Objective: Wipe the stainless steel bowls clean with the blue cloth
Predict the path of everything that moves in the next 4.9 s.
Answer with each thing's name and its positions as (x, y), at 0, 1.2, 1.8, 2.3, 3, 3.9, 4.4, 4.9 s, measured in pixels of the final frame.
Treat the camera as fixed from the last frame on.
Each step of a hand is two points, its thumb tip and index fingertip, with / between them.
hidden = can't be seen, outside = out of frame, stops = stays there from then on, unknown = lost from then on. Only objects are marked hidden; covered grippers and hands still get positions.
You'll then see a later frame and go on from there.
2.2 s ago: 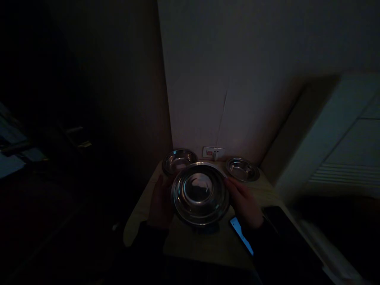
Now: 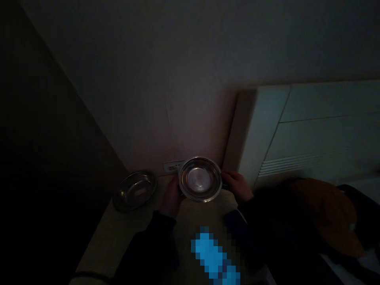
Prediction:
stainless steel bowl: (200, 179) (186, 174) (183, 202) (182, 202) (198, 195) (201, 194) hidden hidden
small stainless steel bowl: hidden (209, 181) (204, 180) (207, 178) (211, 173) (201, 190) stops
left hand: (180, 174)/(187, 174) (171, 174)/(172, 172) (166, 197)/(167, 196) (167, 198)/(167, 195) (187, 191)/(189, 191) (186, 193)/(188, 193) (185, 194)/(187, 194) (184, 195)/(185, 191)

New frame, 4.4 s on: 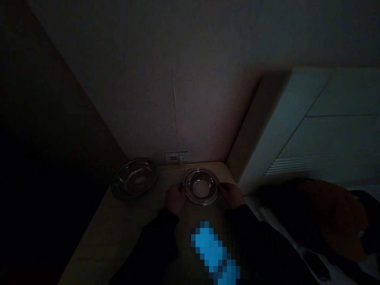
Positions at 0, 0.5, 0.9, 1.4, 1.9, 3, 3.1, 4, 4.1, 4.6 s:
small stainless steel bowl: (201, 186) (202, 186) (202, 186) (201, 186) (202, 186) (204, 181) (204, 178) (205, 173) stops
left hand: (186, 186)/(189, 187) (185, 187)/(186, 182) (188, 187)/(186, 183) (188, 186)/(185, 182) (188, 184)/(186, 180) (191, 177)/(189, 175) (192, 175)/(191, 173) (193, 171)/(192, 169) stops
right hand: (218, 186)/(216, 186) (219, 185)/(217, 184) (217, 186)/(217, 185) (217, 183)/(217, 184) (216, 181)/(216, 181) (219, 177)/(217, 177) (219, 173)/(218, 174) (219, 168)/(217, 168) (219, 167)/(217, 167) (218, 165)/(217, 165)

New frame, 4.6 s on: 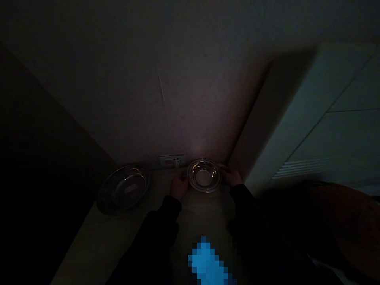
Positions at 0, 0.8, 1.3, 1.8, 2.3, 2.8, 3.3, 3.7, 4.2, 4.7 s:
blue cloth: hidden (150, 267) (145, 264) outside (138, 269) (142, 257) (137, 258) (137, 280) (157, 275) (160, 269)
left hand: (189, 176)/(190, 172) (145, 215)/(147, 206) (135, 264)/(136, 246) (134, 266)/(138, 266) outside/(144, 256) (122, 274)/(128, 250) (117, 267)/(138, 247) (131, 268)/(139, 261) outside/(154, 260) outside/(154, 264)
right hand: (218, 168)/(217, 168) (194, 211)/(189, 205) (150, 260)/(147, 248) (150, 280)/(146, 269) (146, 255)/(154, 245) (156, 243)/(155, 231) (149, 254)/(153, 240) (147, 257)/(156, 233) (169, 255)/(164, 237) (172, 267)/(162, 253)

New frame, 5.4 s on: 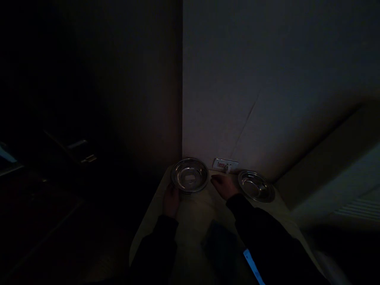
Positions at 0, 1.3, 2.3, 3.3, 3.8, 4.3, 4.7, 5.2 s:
blue cloth: (222, 249) (222, 249) (222, 249) (222, 249) (222, 250) (226, 239) (238, 226) (222, 231)
stainless steel bowl with label: (190, 175) (188, 170) (208, 182) (189, 241) (173, 248) (180, 249) (196, 245) (197, 244)
left hand: (177, 183)/(177, 179) (173, 181)/(171, 174) (181, 187)/(179, 184) (163, 220)/(169, 214) (146, 239)/(154, 230) (159, 244)/(162, 234) (172, 240)/(176, 246) (174, 227)/(175, 227)

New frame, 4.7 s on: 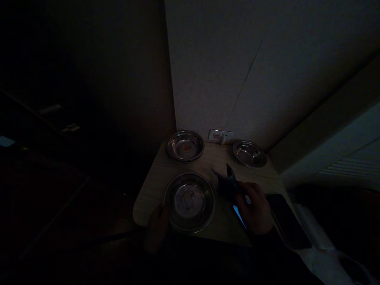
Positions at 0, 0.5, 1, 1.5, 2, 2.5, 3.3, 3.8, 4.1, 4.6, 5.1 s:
blue cloth: (228, 185) (214, 191) (212, 190) (212, 191) (210, 189) (194, 177) (190, 179) (201, 181) (208, 187) (192, 182) (187, 183)
stainless steel bowl with label: (189, 202) (191, 202) (192, 203) (192, 207) (192, 208) (191, 208) (192, 209) (194, 208) (195, 211) stops
left hand: (168, 199)/(173, 205) (169, 189)/(171, 190) (172, 190)/(168, 184) (171, 186)/(176, 193) (174, 184)/(178, 185) (179, 182)/(182, 183) (179, 181)/(184, 183) (179, 183)/(181, 183) (175, 191)/(177, 188) (179, 187)/(183, 185) (180, 187)/(185, 184)
right hand: (238, 192)/(234, 183) (216, 201)/(214, 199) (215, 194)/(213, 186) (215, 195)/(213, 187) (216, 193)/(211, 189) (197, 178)/(191, 176) (194, 178)/(188, 177) (205, 181)/(200, 178) (211, 187)/(208, 188) (196, 180)/(193, 182) (192, 181)/(189, 182)

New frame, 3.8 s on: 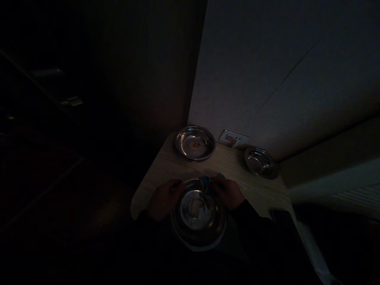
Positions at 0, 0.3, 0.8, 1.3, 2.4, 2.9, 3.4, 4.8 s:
blue cloth: (207, 184) (214, 191) (198, 184) (192, 184) (204, 188) (212, 192) (210, 190) (210, 188)
stainless steel bowl with label: (198, 214) (198, 216) (198, 217) (199, 218) (202, 222) (201, 223) (203, 223) (205, 223)
left hand: (186, 184)/(185, 183) (180, 191)/(181, 187) (184, 188)/(187, 184) (186, 187)/(189, 184) (189, 191)/(191, 188) (189, 192)/(191, 190) stops
right hand: (212, 184)/(206, 181) (219, 193)/(214, 192) (203, 182)/(199, 183) (199, 182)/(194, 183) (207, 187)/(203, 189) (217, 190)/(215, 194) (213, 191)/(211, 195) (215, 191)/(209, 189)

